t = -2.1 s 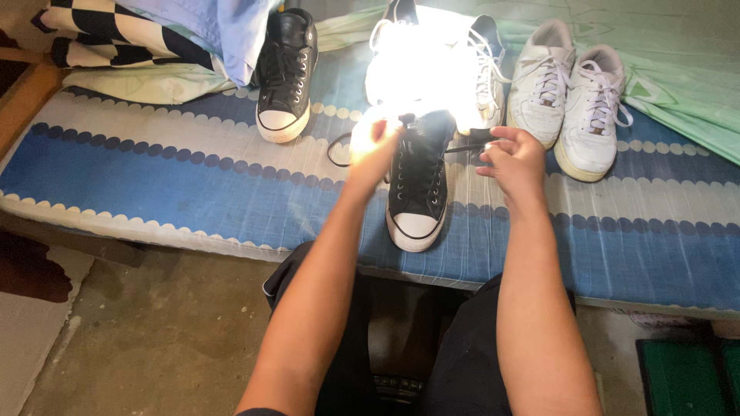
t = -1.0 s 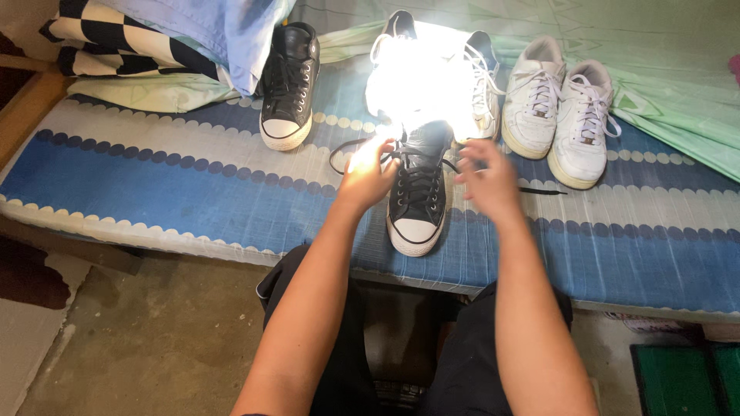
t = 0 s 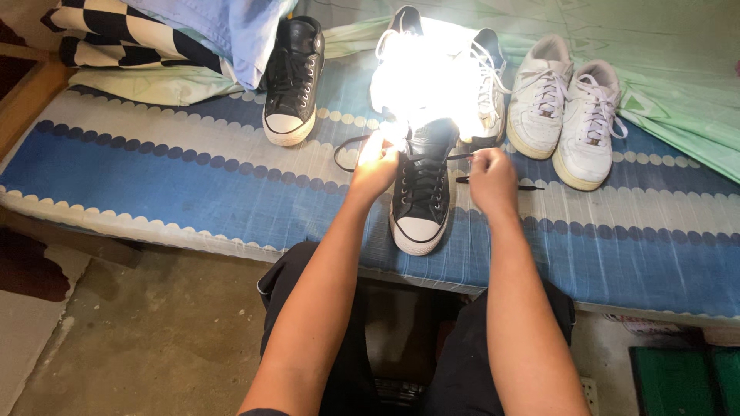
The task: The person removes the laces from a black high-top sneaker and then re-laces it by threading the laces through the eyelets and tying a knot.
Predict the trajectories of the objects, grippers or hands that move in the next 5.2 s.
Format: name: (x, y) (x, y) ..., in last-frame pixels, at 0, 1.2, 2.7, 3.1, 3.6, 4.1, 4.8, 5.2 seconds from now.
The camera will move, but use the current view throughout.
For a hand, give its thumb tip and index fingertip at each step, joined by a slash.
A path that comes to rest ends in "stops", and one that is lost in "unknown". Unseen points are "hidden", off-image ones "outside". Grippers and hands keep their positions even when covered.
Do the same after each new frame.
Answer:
black shoelace: (424, 165) (422, 166) (431, 150) (433, 146) (432, 152) stops
left hand: (396, 146)/(397, 139) (396, 164)/(382, 174) (426, 151)/(432, 157) (428, 161)/(432, 148) (425, 155)/(425, 143) (420, 149)/(417, 142) (420, 155)/(414, 147) (421, 152)/(412, 145)
right hand: (480, 154)/(477, 155) (452, 174)/(448, 176) (452, 157)/(447, 149) (452, 149)/(453, 141) (436, 165)/(445, 150) (431, 165)/(432, 157) (440, 171)/(435, 167) (456, 156)/(452, 145)

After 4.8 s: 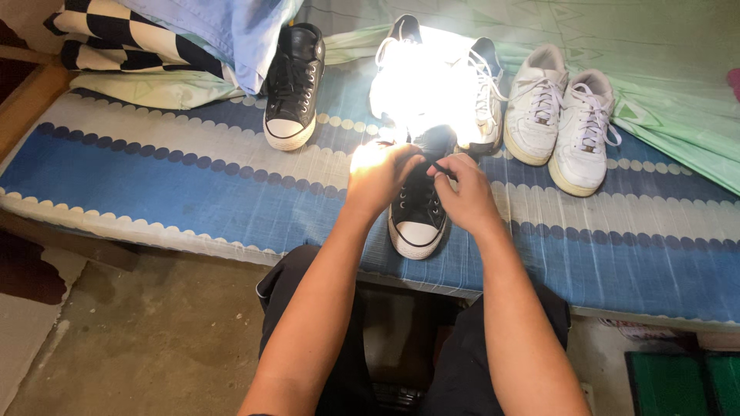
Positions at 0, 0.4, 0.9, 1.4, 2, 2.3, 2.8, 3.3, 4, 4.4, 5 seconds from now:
left hand: (420, 159)/(415, 152) (421, 156)/(413, 149) (423, 155)/(414, 149) (391, 156)/(383, 149) (355, 151)/(348, 136) (405, 160)/(400, 142) (408, 151)/(402, 148) (392, 145)/(395, 149) (408, 149)/(416, 143) (423, 162)/(425, 152) (428, 165)/(423, 157)
right hand: (440, 175)/(435, 171) (456, 161)/(453, 151) (462, 161)/(460, 151) (514, 152)/(513, 149) (505, 165)/(508, 158) (448, 171)/(457, 156) (454, 158)/(458, 159) (481, 144)/(473, 158) (455, 154)/(449, 144) (436, 160)/(437, 152) (449, 152)/(460, 137)

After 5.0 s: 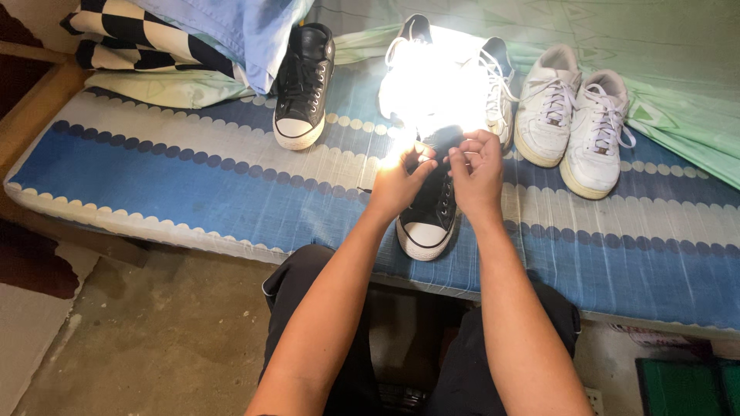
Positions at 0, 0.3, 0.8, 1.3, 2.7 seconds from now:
left hand: (432, 165)/(427, 156) (434, 164)/(422, 147) (431, 162)/(423, 163) (431, 155)/(424, 159) (409, 147)/(409, 147)
right hand: (454, 152)/(464, 137) (445, 157)/(442, 147) (439, 164)/(441, 144) (436, 170)/(436, 149) (459, 156)/(465, 151)

